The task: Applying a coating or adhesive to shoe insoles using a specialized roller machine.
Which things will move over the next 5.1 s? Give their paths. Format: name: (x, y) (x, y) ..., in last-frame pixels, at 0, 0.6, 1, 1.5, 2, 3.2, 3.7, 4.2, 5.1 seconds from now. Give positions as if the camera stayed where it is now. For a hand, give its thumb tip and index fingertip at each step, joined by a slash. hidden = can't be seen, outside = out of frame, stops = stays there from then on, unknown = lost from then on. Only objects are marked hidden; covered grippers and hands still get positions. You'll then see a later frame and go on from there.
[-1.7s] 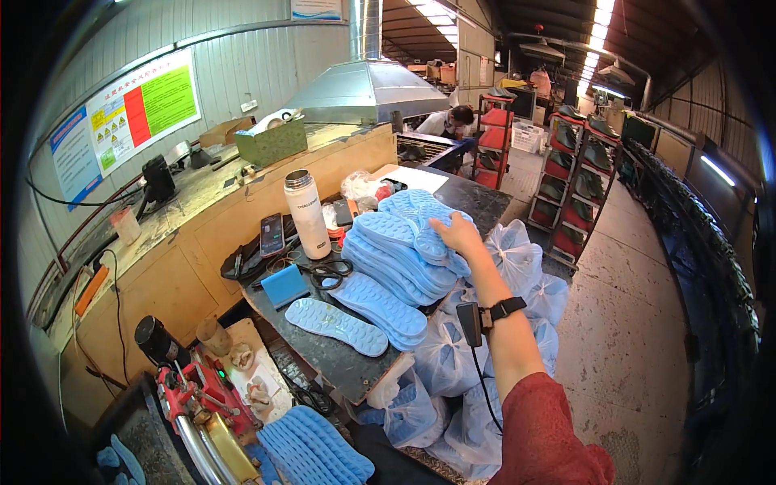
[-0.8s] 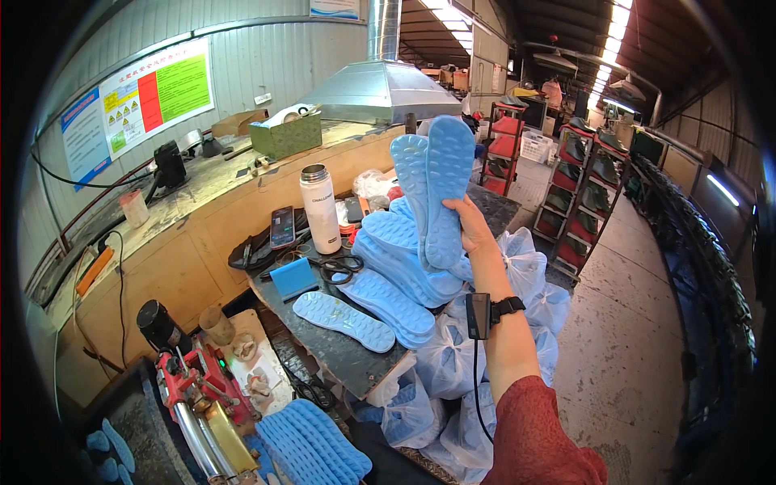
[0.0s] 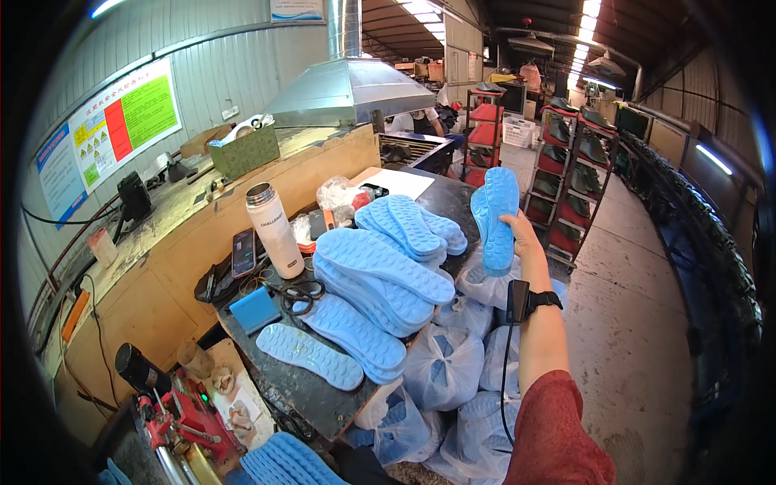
small bunch of blue insoles: (496, 218) (464, 221) stops
thick stack of blue insoles: (383, 264) (383, 264) (383, 264) (369, 245) (369, 248) (377, 239) (350, 252) (339, 317) (335, 312)
right hand: (499, 215)/(497, 204) (464, 215)/(477, 200) (378, 293)/(370, 230) (374, 260)/(373, 212) (374, 276)/(371, 222) (377, 259)/(385, 207) (354, 266)/(355, 216) (352, 329)/(340, 296) (338, 335)/(333, 294)

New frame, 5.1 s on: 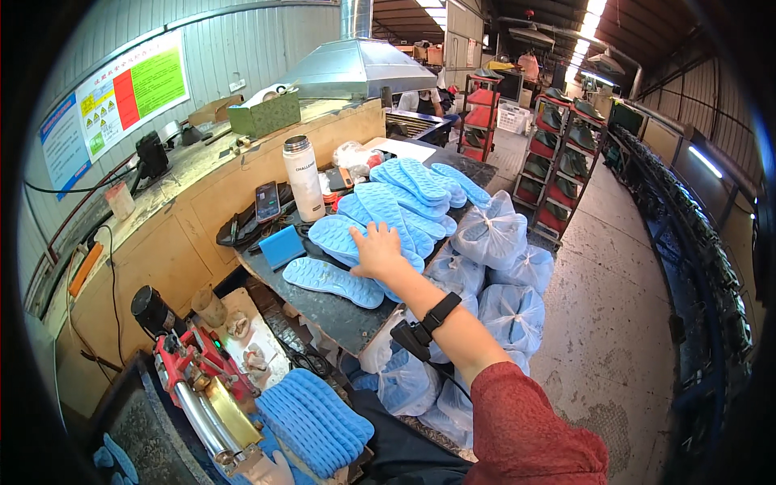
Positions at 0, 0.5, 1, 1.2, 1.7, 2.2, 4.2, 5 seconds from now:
small bunch of blue insoles: (386, 209) (381, 207) (409, 145) (394, 192) (366, 243) stops
blue insole: hidden hidden hidden hidden hidden hidden (322, 441) (255, 377)
left hand: (276, 455)/(251, 444) (275, 455)/(250, 444) (278, 453)/(255, 443) (278, 455)/(254, 446) (263, 456)/(254, 451) outside outside outside/(171, 484)
right hand: (359, 268)/(356, 232) (382, 228)/(399, 203) (404, 152)/(405, 138) (392, 190)/(386, 178) (368, 304)/(366, 291) (288, 429)/(282, 420) (306, 431)/(294, 420) (289, 377)/(266, 368)

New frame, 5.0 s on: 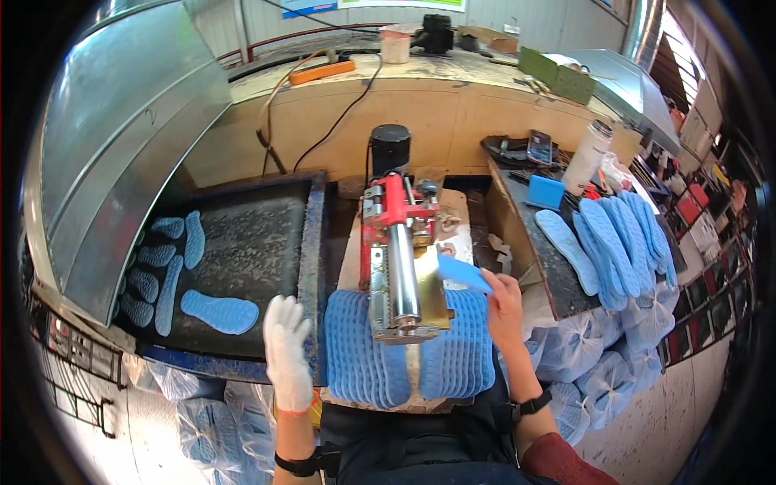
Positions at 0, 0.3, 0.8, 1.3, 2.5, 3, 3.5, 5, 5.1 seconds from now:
blue insole: (463, 273) (395, 279) (364, 277) (365, 351) (215, 280) (209, 280) stops
blue insole: hidden hidden hidden hidden (427, 337) (422, 341) (459, 268) (244, 241) (244, 239)
left hand: (274, 325)/(275, 299) (339, 267)/(344, 231) (335, 284)/(353, 270) (294, 334)/(331, 322) (255, 300)/(261, 285) (476, 458)/(484, 457) (277, 307)/(283, 269) (220, 237)/(235, 227) (215, 233)/(231, 223)
right hand: (492, 295)/(485, 274) (456, 302)/(452, 278) outside (457, 361)/(459, 351) (430, 344)/(436, 321) (421, 341)/(430, 332) (489, 295)/(481, 271) (449, 329)/(450, 314) (452, 328)/(452, 314)

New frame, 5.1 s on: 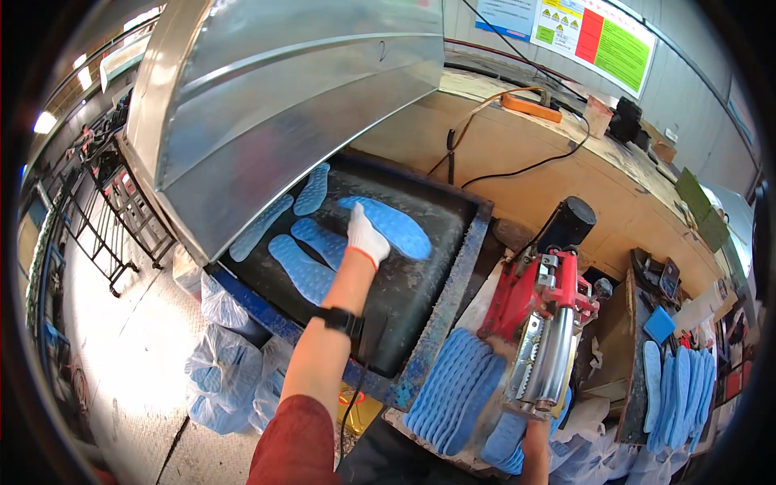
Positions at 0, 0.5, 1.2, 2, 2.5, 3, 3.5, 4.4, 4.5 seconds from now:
blue insole: (386, 227) (411, 247) stops
blue insole: (506, 436) (567, 400) (543, 355) (463, 395) (390, 189) (428, 203) stops
left hand: (360, 205)/(380, 204) (375, 221)/(377, 208) (532, 305)/(535, 279) (445, 359)/(471, 365) (353, 169)/(376, 171) (378, 194)/(400, 186) (357, 389)/(376, 364) (392, 409)/(414, 385) (390, 410)/(409, 384)
right hand: (529, 405)/(534, 393) (566, 403)/(573, 391) (568, 388)/(582, 365) (536, 412)/(543, 401) (526, 429)/(527, 422) (538, 417)/(543, 410) unknown

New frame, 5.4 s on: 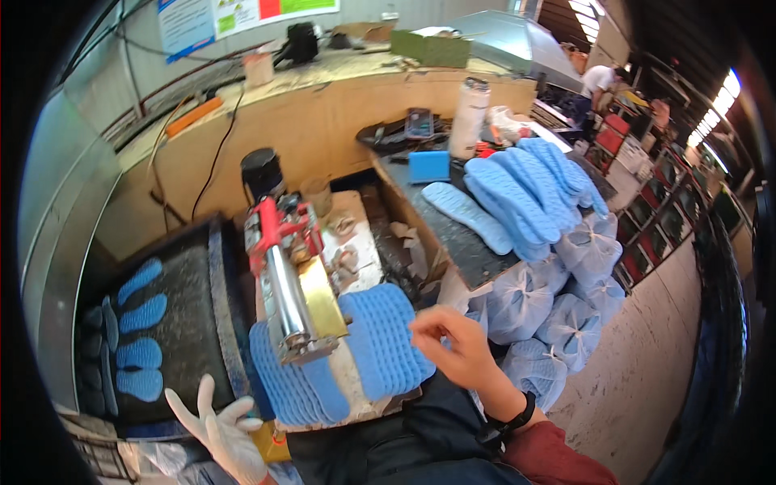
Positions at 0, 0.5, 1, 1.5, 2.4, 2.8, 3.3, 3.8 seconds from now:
blue insole: (364, 349) (359, 349) (358, 349) (378, 317) (306, 314) (257, 342) (199, 381) (179, 377)
left hand: (207, 410)/(175, 389) (219, 378)/(226, 369) (224, 385)/(186, 373) (222, 380)/(218, 363) (235, 316)/(235, 295) (237, 366)/(265, 349) (171, 389)/(180, 372) (228, 391)/(212, 378)
right hand: (416, 341)/(414, 328) (356, 346)/(356, 324) (346, 348)/(355, 340) (394, 315)/(389, 291) (378, 326)/(374, 320) (359, 351)/(355, 344) (332, 374)/(332, 351) (338, 369)/(332, 357)

